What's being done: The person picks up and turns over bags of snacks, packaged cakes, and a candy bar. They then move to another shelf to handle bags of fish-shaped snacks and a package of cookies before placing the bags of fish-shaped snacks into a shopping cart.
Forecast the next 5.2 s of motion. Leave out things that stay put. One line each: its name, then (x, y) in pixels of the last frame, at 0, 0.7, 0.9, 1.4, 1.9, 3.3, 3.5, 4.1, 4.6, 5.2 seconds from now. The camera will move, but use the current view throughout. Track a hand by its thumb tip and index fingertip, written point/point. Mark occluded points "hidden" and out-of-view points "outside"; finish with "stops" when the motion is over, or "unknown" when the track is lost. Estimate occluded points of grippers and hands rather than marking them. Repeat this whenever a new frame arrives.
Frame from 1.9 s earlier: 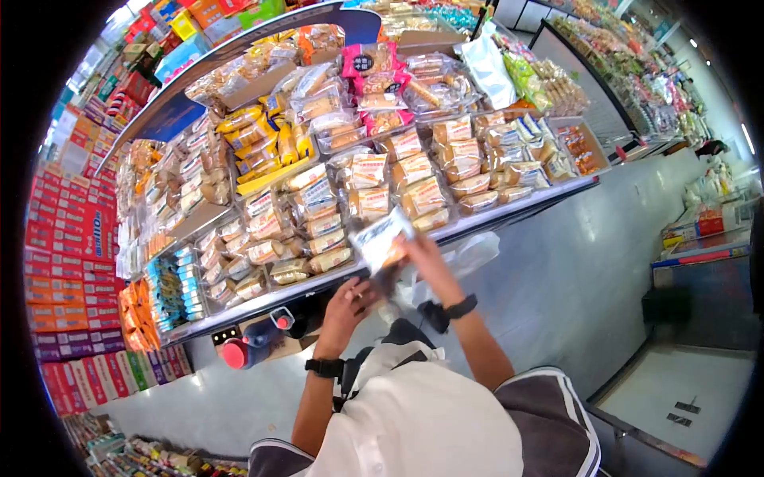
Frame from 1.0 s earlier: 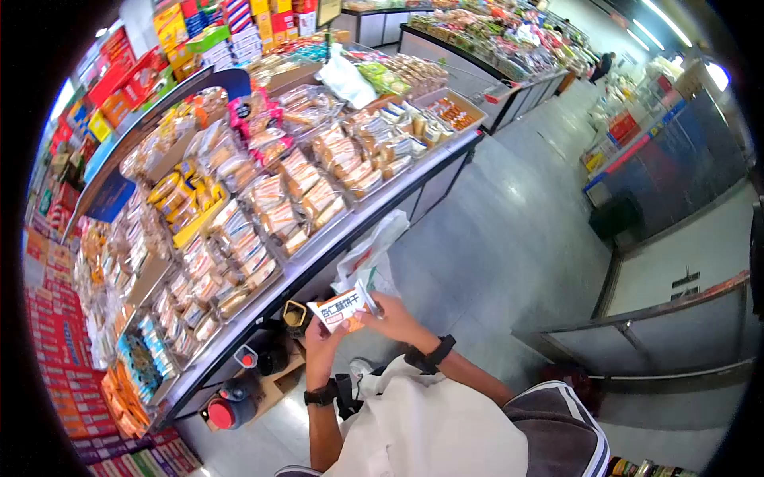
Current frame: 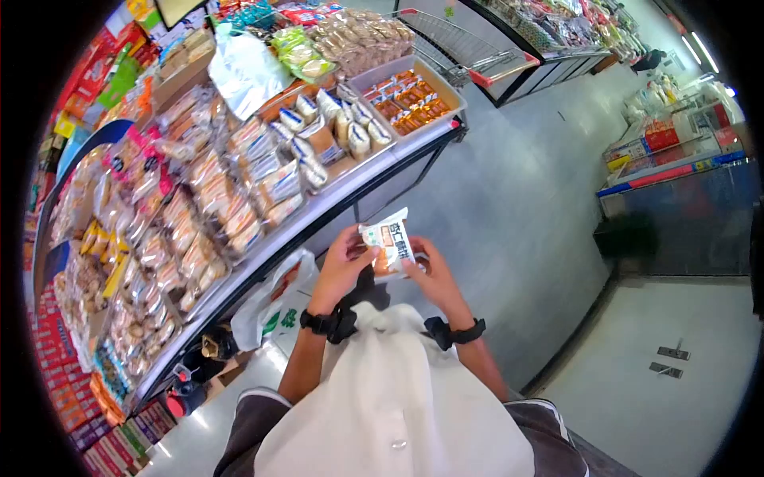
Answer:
white almond biscuit packet: (388, 243) (416, 87) (402, 89) hidden hidden hidden hidden hidden hidden hidden
left hand: (376, 250)/(369, 229) (424, 114)/(413, 106) (413, 99)/(404, 97) (398, 101)/(391, 92) (397, 107)/(393, 102) (598, 126)/(596, 122) (606, 121)/(603, 117) (610, 82)/(607, 79) (582, 50)/(575, 47) (551, 12)/(543, 6)
right hand: (402, 259)/(407, 241) (422, 93)/(428, 88) (408, 93)/(413, 87) (402, 99)/(402, 100) (407, 107)/(402, 104) (595, 174)/(595, 171) (598, 165)/(598, 162) (605, 112)/(604, 110) (572, 48)/(567, 45) (545, 9)/(540, 5)

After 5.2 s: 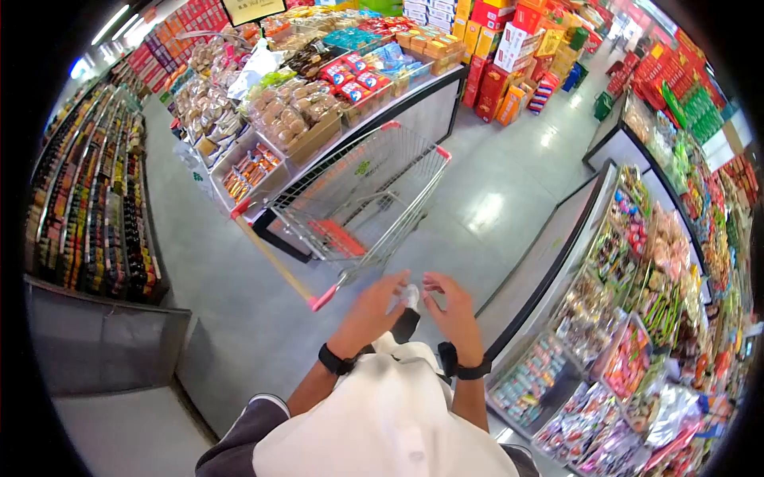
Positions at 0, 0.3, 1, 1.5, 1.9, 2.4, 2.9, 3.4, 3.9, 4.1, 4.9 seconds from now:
red bag of fish-shaped snacks: (356, 64) (356, 64) (356, 64) (356, 64) (356, 64) (356, 64) (356, 64) (354, 64) (377, 31) (386, 31) (461, 83)
red bag of fish-shaped snacks: (372, 81) (372, 81) (372, 81) (372, 81) (372, 81) (372, 81) (372, 81) (368, 79) (370, 59) (382, 42) (520, 116)
left hand: (405, 305)/(408, 276) (444, 206)/(442, 190) (518, 106)/(511, 100) (510, 87)/(503, 82) (478, 55)/(474, 52) (426, 44)/(410, 41) (382, 64)/(368, 64) (378, 74)/(360, 75) (372, 49)/(369, 58) (382, 35)/(378, 35) (528, 103)/(510, 114)
right hand: (425, 293)/(428, 275) (467, 208)/(467, 192) (537, 118)/(532, 113) (532, 97)/(527, 92) (499, 70)/(494, 68) (447, 46)/(441, 46) (368, 54)/(362, 49) (355, 64)/(360, 58) (379, 26)/(376, 30) (389, 21)/(383, 30) (472, 70)/(455, 81)

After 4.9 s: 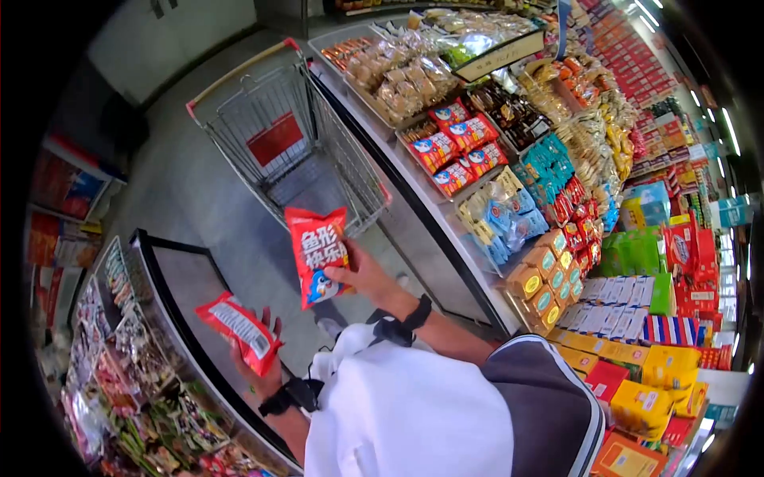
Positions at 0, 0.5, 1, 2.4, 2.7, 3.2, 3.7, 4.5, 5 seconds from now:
red bag of fish-shaped snacks: (319, 253) (182, 241) (119, 128) outside outside outside outside outside outside
red bag of fish-shaped snacks: (241, 332) (168, 279) (111, 168) outside outside outside outside outside outside
left hand: (230, 341)/(238, 312) (152, 290)/(151, 270) (99, 166)/(106, 163) outside outside outside outside outside outside
right hand: (325, 271)/(325, 242) (192, 259)/(204, 229) (128, 137)/(135, 134) outside outside outside outside outside outside

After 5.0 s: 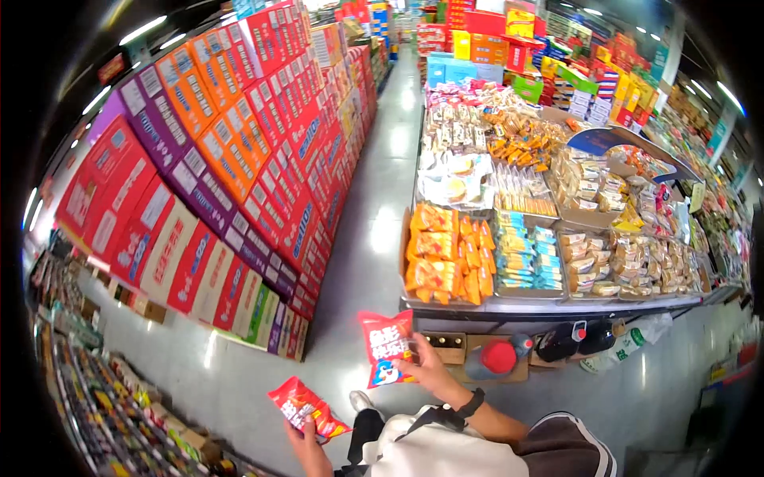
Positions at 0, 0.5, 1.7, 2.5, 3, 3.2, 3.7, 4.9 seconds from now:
red bag of fish-shaped snacks: (388, 348) (288, 159) (419, 57) (449, 62) (444, 48) (444, 48) (444, 48) hidden
red bag of fish-shaped snacks: (307, 410) (280, 208) (399, 79) (435, 81) (448, 80) (457, 85) (470, 92) hidden
left hand: (307, 417)/(296, 407) (277, 211)/(275, 205) (397, 78)/(398, 77) (430, 79)/(439, 79) (444, 76)/(453, 78) (449, 80)/(459, 84) (450, 88)/(457, 89) (348, 134)/(348, 136)
right hand: (393, 363)/(402, 334) (315, 228)/(336, 217) (424, 90)/(428, 94) (447, 93)/(449, 102) (441, 79)/(446, 86) (449, 86)/(454, 92) (459, 94)/(464, 93) (337, 166)/(336, 170)

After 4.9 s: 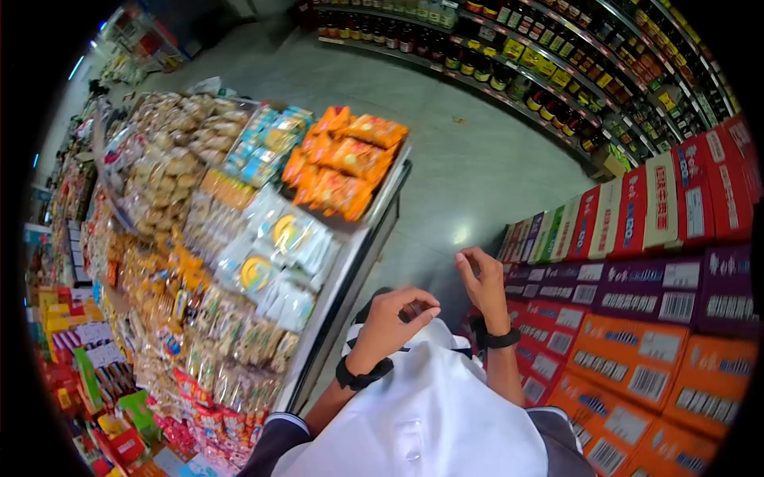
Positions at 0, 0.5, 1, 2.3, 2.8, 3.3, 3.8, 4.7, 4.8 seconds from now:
left hand: (430, 311)/(431, 307) (487, 40)/(487, 40) outside (198, 7)/(197, 9) (161, 33)/(160, 35) (135, 54)/(135, 57) (108, 86)/(107, 89) (88, 125)/(86, 128) (85, 132)/(84, 135)
right hand: (460, 257)/(461, 258) (489, 67)/(490, 69) (412, 5)/(409, 5) (209, 8)/(208, 10) (174, 30)/(172, 32) (143, 55)/(141, 57) (106, 94)/(104, 97) (90, 133)/(89, 137) (88, 139)/(87, 143)

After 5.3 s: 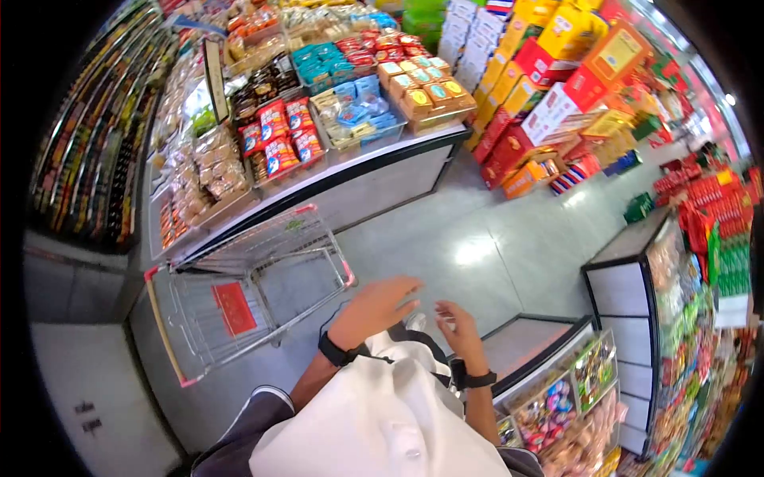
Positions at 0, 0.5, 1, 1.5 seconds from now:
left hand: (414, 304)/(418, 287) (434, 174)/(431, 174) (345, 126)/(338, 125) (281, 120)/(259, 118)
right hand: (438, 321)/(440, 305) (480, 203)/(480, 198) (362, 124)/(358, 123) (303, 110)/(306, 101)

